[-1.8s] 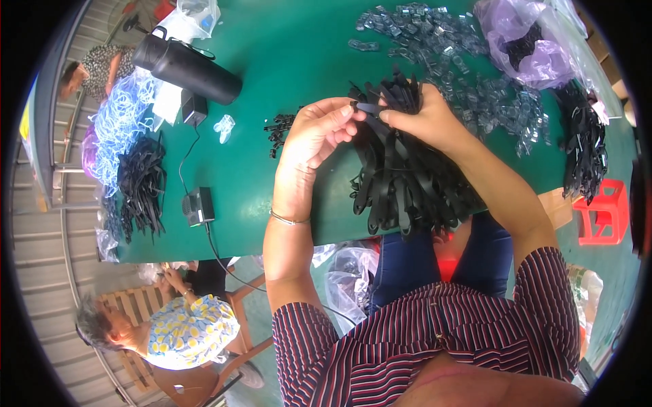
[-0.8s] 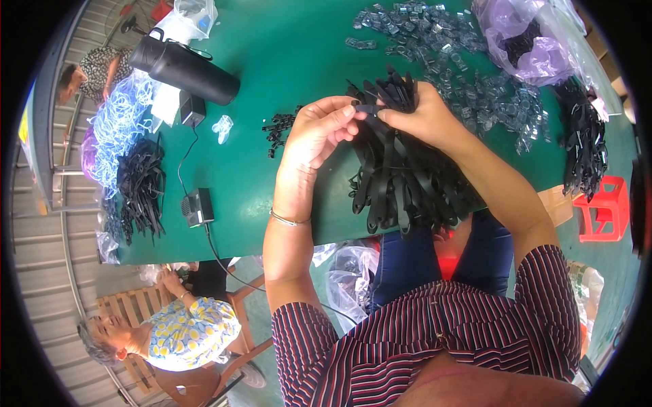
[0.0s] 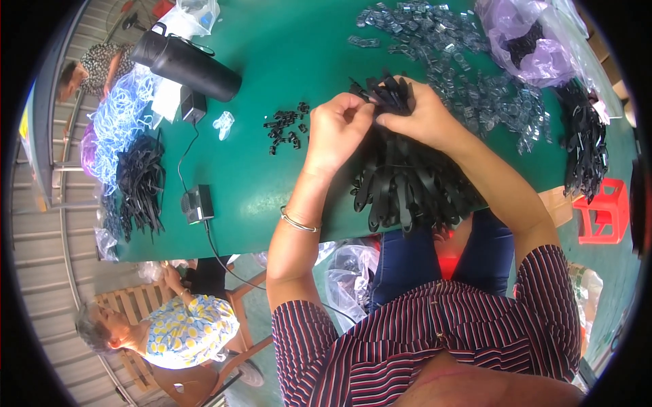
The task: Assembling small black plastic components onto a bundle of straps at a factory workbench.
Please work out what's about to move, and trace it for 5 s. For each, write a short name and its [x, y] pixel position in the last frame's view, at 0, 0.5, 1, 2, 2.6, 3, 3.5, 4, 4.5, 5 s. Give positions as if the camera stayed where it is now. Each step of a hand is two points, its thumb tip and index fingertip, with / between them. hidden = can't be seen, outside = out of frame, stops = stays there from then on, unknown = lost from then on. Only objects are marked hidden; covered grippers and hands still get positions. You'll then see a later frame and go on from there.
small black plastic clip: [371, 105] [357, 97] [348, 99] hidden hidden hidden hidden hidden hidden hidden
small black plastic clip: hidden hidden hidden [353, 96] [358, 98] [364, 99] [363, 97] [368, 105] [371, 105] [373, 101]
left hand: [368, 108]/[365, 113] [355, 95]/[358, 103] [341, 96]/[339, 100] [355, 102]/[351, 89] [358, 102]/[355, 90] [365, 106]/[363, 92] [362, 100]/[361, 88] [363, 105]/[365, 105] [366, 108]/[364, 107] [368, 103]/[367, 109]
right hand: [384, 116]/[380, 100] [384, 112]/[384, 102] [391, 100]/[390, 86] [387, 113]/[378, 93] [384, 115]/[379, 97] [384, 113]/[382, 99] [384, 114]/[384, 103] [382, 117]/[380, 104] [381, 119]/[378, 94] [380, 118]/[379, 100]

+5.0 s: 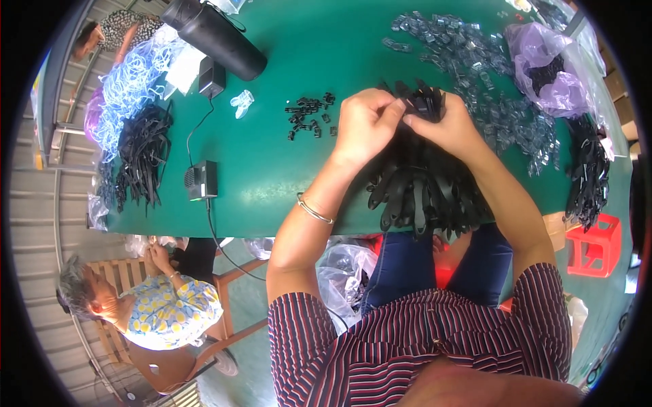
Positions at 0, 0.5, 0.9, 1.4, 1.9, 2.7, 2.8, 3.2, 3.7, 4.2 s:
small black plastic clip: [403, 103] [377, 91] hidden hidden hidden hidden hidden hidden hidden hidden
small black plastic clip: hidden hidden [327, 95] [346, 82] [391, 97] [394, 100] [395, 100] [397, 101] stops
left hand: [398, 103]/[396, 109] [375, 86]/[374, 97] [323, 92]/[317, 87] [344, 90]/[343, 86] [382, 97]/[384, 91] [392, 101]/[390, 93] unknown
right hand: [408, 120]/[409, 103] [416, 114]/[409, 101] [422, 111]/[410, 93] [419, 111]/[414, 101] [419, 115]/[417, 100] [419, 117]/[415, 99] [419, 115]/[415, 99] [419, 116]/[415, 100] [418, 117]/[413, 91] [412, 117]/[414, 104]

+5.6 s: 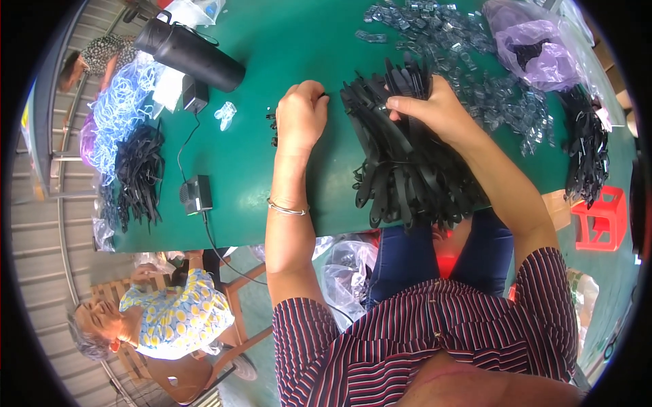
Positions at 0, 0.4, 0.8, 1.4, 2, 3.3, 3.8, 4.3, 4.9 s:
small black plastic clip: [326, 95] [361, 88] [365, 90] [374, 88] [381, 101] hidden hidden hidden hidden
small black plastic clip: hidden hidden hidden hidden hidden [333, 103] [364, 98] [367, 99] [375, 106]
left hand: [326, 98]/[323, 89] [361, 95]/[358, 78] [363, 96]/[362, 70] [370, 93]/[369, 72] [382, 103]/[382, 115] [332, 111]/[332, 101] [359, 99]/[362, 86] [361, 100]/[363, 84] [371, 100]/[373, 108]
right hand: [393, 101]/[392, 92] [393, 101]/[394, 98] [394, 100]/[396, 98] [395, 99]/[395, 92] [385, 119]/[385, 103] [393, 104]/[392, 90] [391, 106]/[390, 97] [393, 106]/[393, 97] [388, 111]/[388, 98]

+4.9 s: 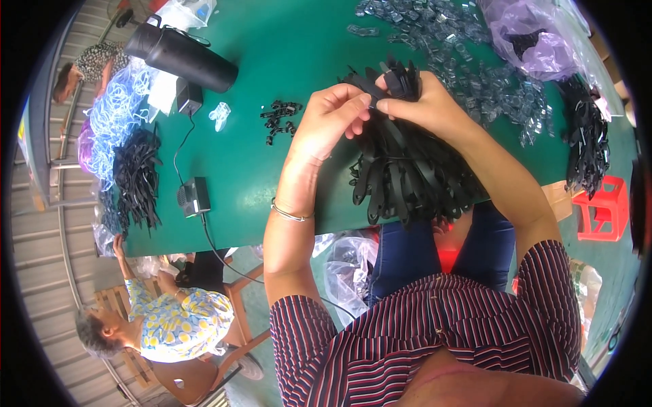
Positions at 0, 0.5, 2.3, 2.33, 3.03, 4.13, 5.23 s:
small black plastic clip: hidden hidden [341, 88] [345, 87] [353, 89] [357, 90] hidden
left hand: [365, 95]/[367, 102] [359, 87]/[361, 97] [335, 91]/[338, 88] [338, 89]/[344, 88] [351, 92]/[353, 86] [352, 83]/[355, 91] [306, 109]/[304, 107]

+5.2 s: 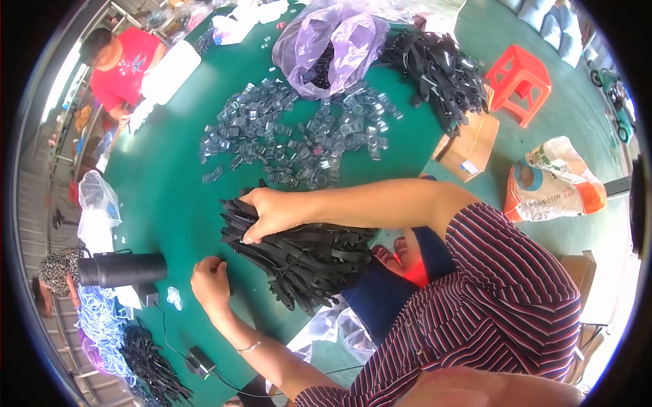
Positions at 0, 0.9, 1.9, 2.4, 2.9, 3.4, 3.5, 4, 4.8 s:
small black plastic clip: hidden [228, 233] [244, 236] [236, 236] [233, 234] hidden hidden hidden hidden
left hand: [220, 262]/[218, 261] [223, 245]/[221, 229] [236, 236]/[243, 237] [231, 235]/[237, 240] [229, 233]/[235, 239] [226, 265]/[215, 257] [226, 267]/[216, 259] [227, 243]/[233, 237] [234, 241]/[239, 237]
right hand: [250, 243]/[242, 230] [250, 238]/[245, 226] [255, 237]/[246, 224] [253, 235]/[254, 224] [250, 232]/[244, 220] [247, 228]/[248, 220] [248, 228]/[248, 221] [250, 238]/[243, 222] [253, 243]/[247, 227]

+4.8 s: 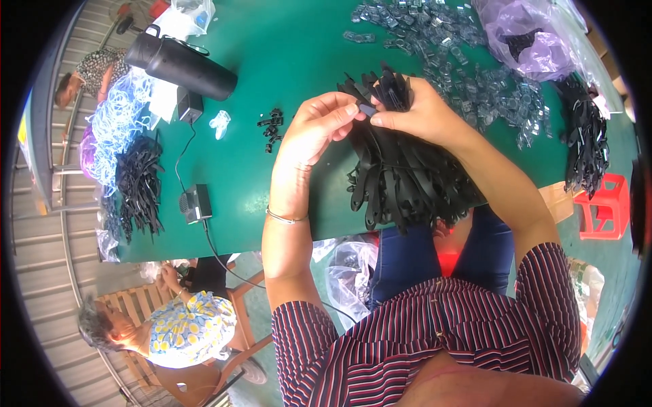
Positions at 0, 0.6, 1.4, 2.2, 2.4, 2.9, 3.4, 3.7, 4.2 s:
small black plastic clip: hidden hidden hidden [315, 110] [324, 96] [354, 99] [361, 102] stops
left hand: [354, 105]/[358, 105] [365, 112]/[364, 117] [347, 99]/[347, 106] [310, 115]/[309, 109] [322, 104]/[320, 98] [348, 104]/[345, 95] unknown
right hand: [375, 121]/[378, 102] [373, 129]/[370, 106] [380, 104]/[381, 89] [379, 106]/[379, 95] [379, 106]/[380, 95] [378, 111]/[382, 101] [376, 114]/[381, 102] [377, 113]/[378, 99] [380, 110]/[385, 104]

